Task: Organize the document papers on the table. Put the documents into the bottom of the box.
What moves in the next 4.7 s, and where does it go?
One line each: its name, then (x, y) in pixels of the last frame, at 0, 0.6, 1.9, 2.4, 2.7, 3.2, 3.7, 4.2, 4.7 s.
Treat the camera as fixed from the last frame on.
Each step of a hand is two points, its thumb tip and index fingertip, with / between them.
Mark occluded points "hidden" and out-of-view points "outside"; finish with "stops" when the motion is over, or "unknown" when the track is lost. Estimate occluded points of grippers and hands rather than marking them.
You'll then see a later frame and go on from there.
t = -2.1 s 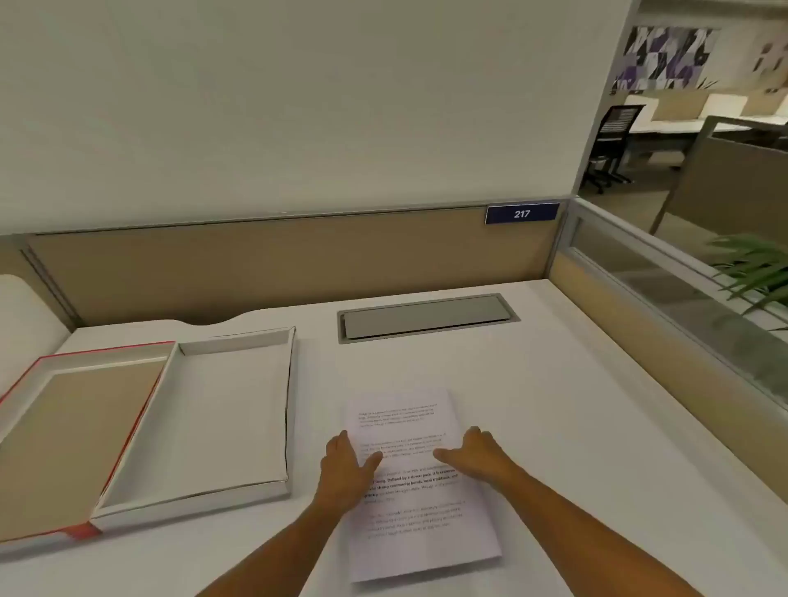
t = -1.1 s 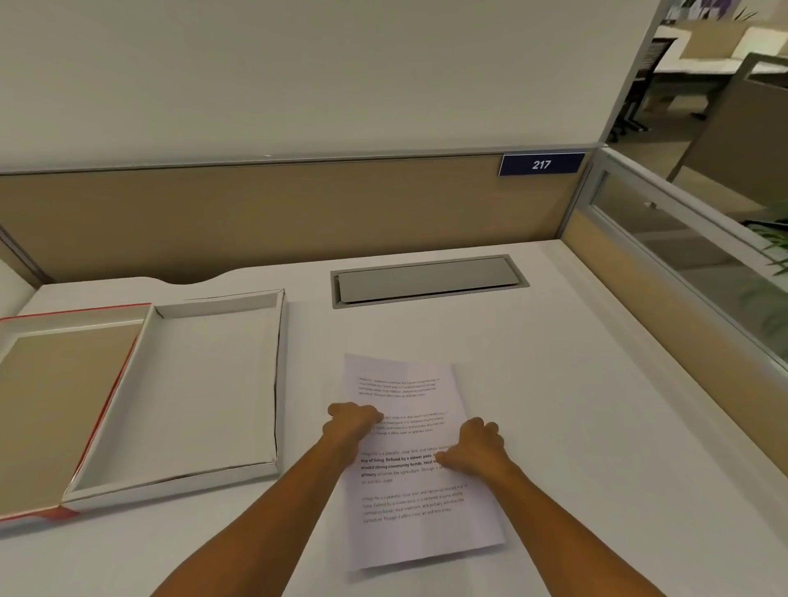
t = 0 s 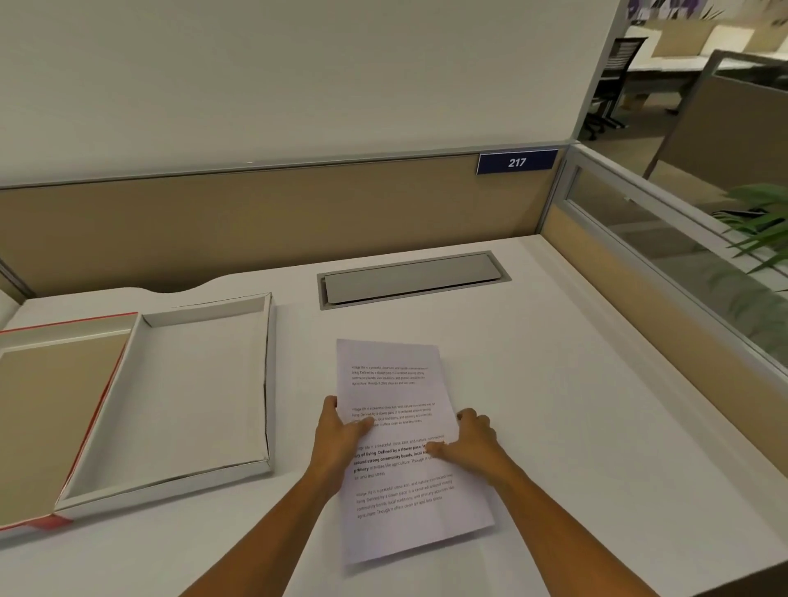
stack of printed papers: (404, 439) (402, 393) (392, 395) (391, 396) (390, 395) (389, 393) (362, 388) (266, 402) (193, 376)
left hand: (372, 419)/(356, 401) (367, 395)/(343, 369) (351, 406)/(322, 371) (341, 404)/(321, 373) (340, 403)/(321, 377) (330, 417)/(325, 395) (308, 397)/(306, 385) (208, 399)/(208, 404) (143, 375)/(142, 383)
right hand: (420, 441)/(457, 418) (442, 376)/(437, 368) (436, 403)/(447, 372) (439, 402)/(446, 367) (445, 399)/(443, 370) (443, 407)/(444, 374) (420, 382)/(412, 376) (318, 375)/(314, 380) (242, 352)/(243, 356)

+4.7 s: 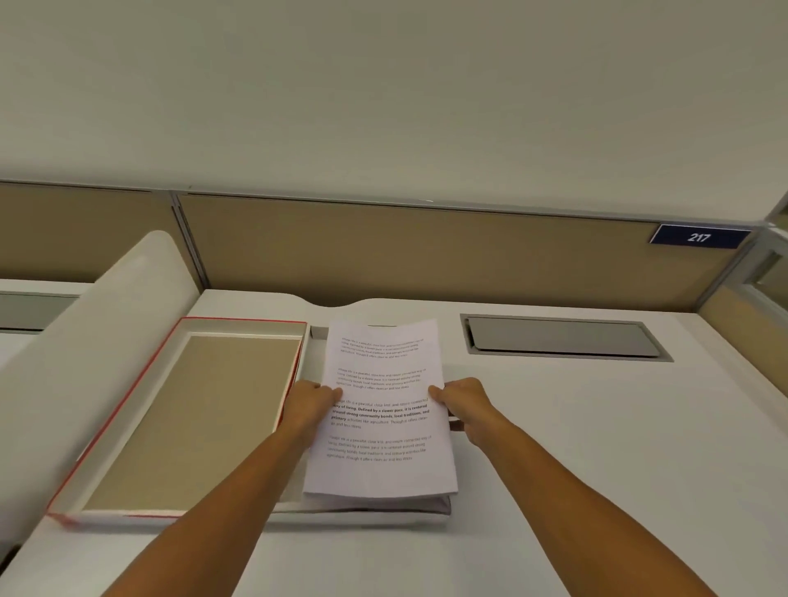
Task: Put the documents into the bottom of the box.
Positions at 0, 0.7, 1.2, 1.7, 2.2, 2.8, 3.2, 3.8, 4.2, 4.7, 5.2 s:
stack of printed papers: (383, 406) (358, 402) (359, 404) stops
left hand: (338, 394)/(338, 402) (317, 395)/(320, 399) (326, 381)/(324, 395) (326, 395)/(324, 405) (323, 397)/(320, 401) (342, 474)/(336, 397) (333, 483)/(335, 411) (330, 486)/(331, 424) (332, 481)/(332, 411) (266, 428)/(255, 394) (171, 507)/(85, 523)
right hand: (430, 392)/(431, 397) (404, 392)/(407, 395) (406, 397)/(408, 396) (389, 411)/(405, 402) (391, 408)/(422, 387) (387, 379)/(391, 362) (365, 355)/(380, 344) (349, 353)/(371, 337) (353, 348)/(372, 339) (338, 373)/(348, 346) (306, 412)/(316, 375)

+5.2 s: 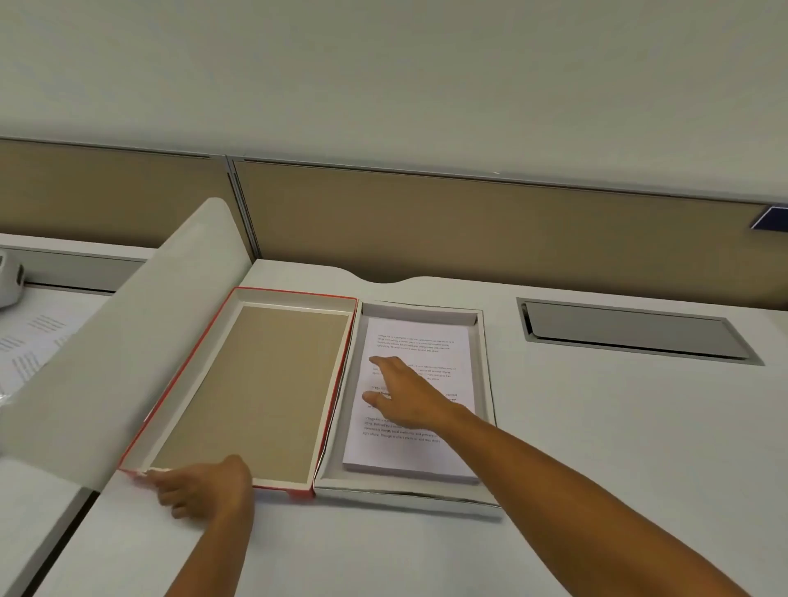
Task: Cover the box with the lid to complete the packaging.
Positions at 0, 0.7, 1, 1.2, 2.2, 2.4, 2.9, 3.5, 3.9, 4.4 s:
red-edged box lid: (259, 385) (238, 366) (292, 342) (360, 342) (415, 381) (416, 382) (416, 390) stops
left hand: (233, 474)/(155, 482) (220, 457)/(157, 446) (290, 442)/(248, 420) (344, 453)/(308, 420) (357, 413)/(336, 393) (360, 414)/(337, 388) (361, 424)/(334, 398) (412, 387)/(387, 346) (409, 392)/(386, 351) (410, 393)/(386, 351)
right hand: (364, 393)/(372, 355) (365, 384)/(380, 366) (351, 349)/(353, 347) (385, 322)/(367, 331) (488, 404)/(495, 397) (493, 412)/(497, 404) (490, 423)/(495, 412) (436, 378)/(460, 346) (434, 385)/(458, 355) (434, 384)/(457, 355)

